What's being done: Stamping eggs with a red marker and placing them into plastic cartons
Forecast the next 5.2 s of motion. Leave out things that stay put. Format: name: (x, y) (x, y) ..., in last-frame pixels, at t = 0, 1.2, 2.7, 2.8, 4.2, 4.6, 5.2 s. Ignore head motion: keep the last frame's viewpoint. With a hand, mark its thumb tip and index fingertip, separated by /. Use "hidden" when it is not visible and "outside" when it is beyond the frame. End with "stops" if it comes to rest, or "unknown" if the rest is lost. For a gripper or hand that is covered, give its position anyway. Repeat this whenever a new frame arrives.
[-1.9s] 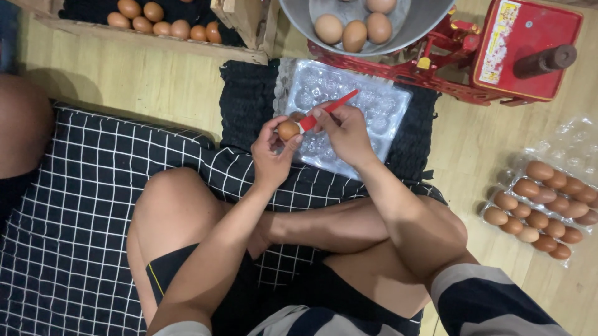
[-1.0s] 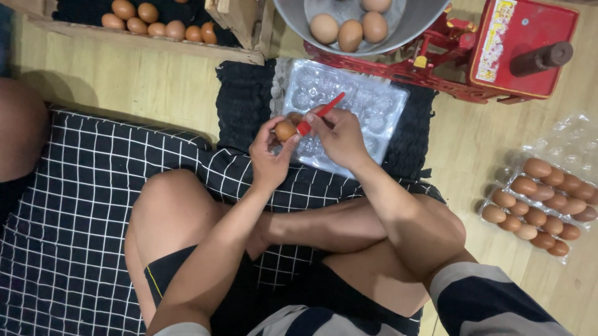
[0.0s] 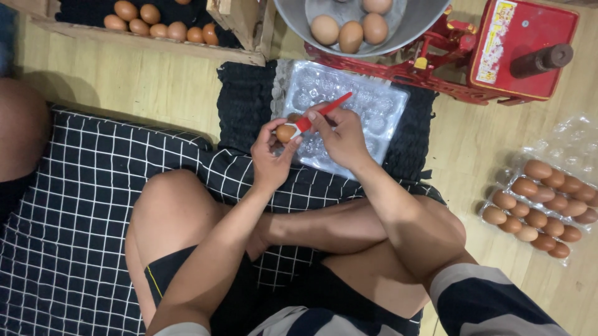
brown egg: (286, 133) (285, 132) (284, 132) (285, 132) (285, 131) (283, 131) (270, 129)
left hand: (301, 138)/(286, 121) (299, 138)/(282, 121) (300, 138)/(283, 120) (300, 138)/(283, 121) (300, 138)/(283, 121) (298, 137)/(283, 120) (281, 136)/(265, 116)

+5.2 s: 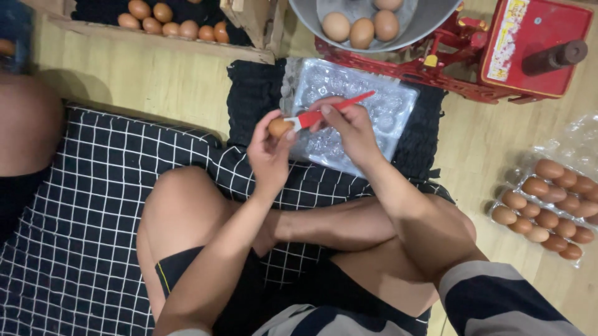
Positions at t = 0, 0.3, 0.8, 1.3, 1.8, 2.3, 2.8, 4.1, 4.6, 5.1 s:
red brush with white bristles: (329, 109) (300, 156) (303, 139) (312, 142) (304, 144) (319, 176) (188, 169) (294, 169) (294, 160) (295, 164)
brown egg: (280, 127) (261, 192) (263, 163) (277, 169) (262, 171) (205, 200) (191, 205) (259, 171) stops
left hand: (291, 133)/(275, 113) (267, 195)/(254, 170) (259, 163)/(267, 147) (267, 168)/(277, 155) (253, 168)/(262, 156) (186, 198)/(204, 181) (169, 200)/(192, 186) (247, 170)/(258, 153) (252, 172)/(262, 157) (252, 173)/(263, 157)
right hand: (323, 107)/(309, 109) (288, 155)/(278, 157) (294, 142)/(282, 143) (296, 149)/(292, 143) (301, 141)/(298, 144) (314, 175)/(313, 171) (188, 173)/(184, 161) (287, 169)/(284, 170) (294, 157)/(286, 156) (294, 160)/(285, 161)

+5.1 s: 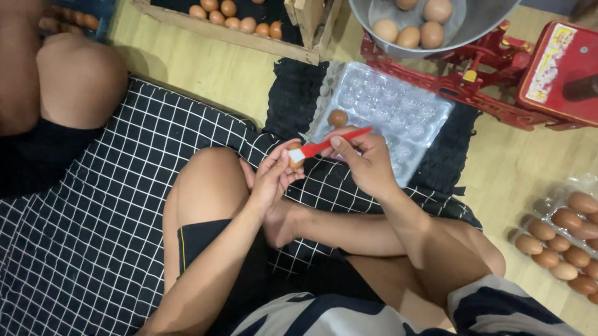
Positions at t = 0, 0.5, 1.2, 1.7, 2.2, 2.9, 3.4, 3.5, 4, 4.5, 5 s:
red brush with white bristles: (331, 143) (336, 141) (329, 142) (326, 136) (333, 137) (334, 135) (331, 133) (333, 126) (334, 126) (334, 132) (333, 134)
left hand: (286, 152)/(297, 141) (283, 150)/(295, 139) (282, 154)/(292, 141) (290, 163)/(299, 152) (286, 153)/(295, 143) (285, 149)/(294, 138) (280, 147)/(295, 140) (280, 147)/(294, 138) (280, 147)/(293, 140) (280, 145)/(295, 141) (286, 144)/(299, 135)
right hand: (330, 138)/(322, 139) (334, 135)/(326, 135) (326, 135)/(318, 139) (330, 132)/(318, 131) (335, 132)/(326, 133) (337, 130)/(328, 129) stops

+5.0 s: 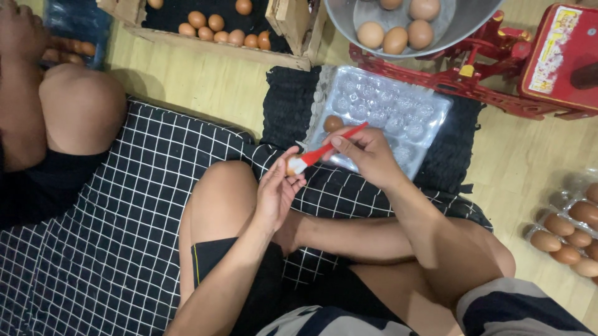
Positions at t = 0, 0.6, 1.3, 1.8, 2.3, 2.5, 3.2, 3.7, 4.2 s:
red brush with white bristles: (328, 147) (331, 142) (331, 141) (397, 105) (375, 98) (376, 106) (380, 128) (375, 127) (371, 134)
brown egg: (292, 167) (295, 165) (295, 167) (307, 159) (321, 144) (326, 146) stops
brown egg: (391, 3) (391, 3) (391, 3) (391, 3) (391, 3) (391, 3) (391, 3) (353, 51) (305, 113)
left hand: (282, 159)/(296, 147) (286, 162)/(295, 148) (281, 161)/(292, 152) (319, 166)/(309, 146) (329, 155)/(326, 137) (330, 152)/(325, 136) outside (399, 11)/(400, 6) (311, 108)/(308, 132)
right hand: (330, 139)/(320, 139) (328, 140)/(320, 138) (330, 136)/(322, 137) (409, 103)/(397, 100) (386, 97)/(377, 98) (384, 101)/(374, 106) (386, 119)/(374, 125) (380, 121)/(370, 125) (375, 128)/(364, 130)

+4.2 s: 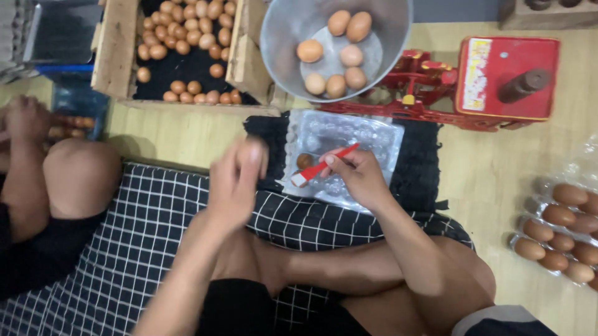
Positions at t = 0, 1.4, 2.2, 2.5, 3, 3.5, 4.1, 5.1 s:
red brush with white bristles: (324, 163) (309, 182) (313, 178) (315, 178) (316, 180) (315, 182) (313, 198) (314, 190)
brown egg: (254, 154) (281, 201) stops
left hand: (256, 149)/(260, 170) (270, 195)/(287, 190) (274, 199)/(285, 193) stops
right hand: (326, 158)/(318, 160) (309, 178)/(303, 177) (315, 171)/(310, 173) (314, 173)/(309, 173) (313, 180)/(308, 176) (313, 179)/(311, 174) (315, 201)/(314, 192) (317, 187)/(330, 183)

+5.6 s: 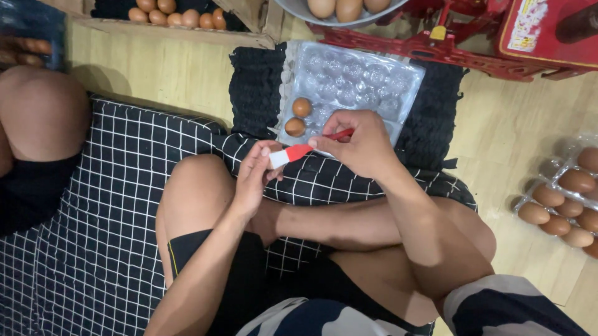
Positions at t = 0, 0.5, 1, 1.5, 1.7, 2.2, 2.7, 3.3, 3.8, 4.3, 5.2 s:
red brush with white bristles: (311, 147) (311, 150) (313, 149) (290, 142) (263, 150) (320, 163) (327, 131) (316, 133) (320, 135) (323, 136) (324, 141)
brown egg: (273, 157) (272, 158) (270, 162) (270, 164) (247, 165) (255, 154) (273, 158) (276, 161) stops
left hand: (264, 149)/(278, 145) (259, 148)/(281, 149) (260, 149)/(282, 152) (256, 154)/(274, 152) (228, 151)/(253, 153) (241, 143)/(262, 144) (262, 148)/(277, 158) (267, 154)/(282, 158) (272, 152)/(280, 162) stops
right hand: (317, 144)/(327, 138) (313, 149)/(323, 142) (314, 150)/(326, 142) (288, 140)/(297, 135) (263, 149)/(273, 145) (321, 161)/(327, 152) (325, 127)/(341, 128) (313, 127)/(330, 130) (316, 130)/(331, 132) (317, 132)/(334, 133) (320, 134)/(336, 136)

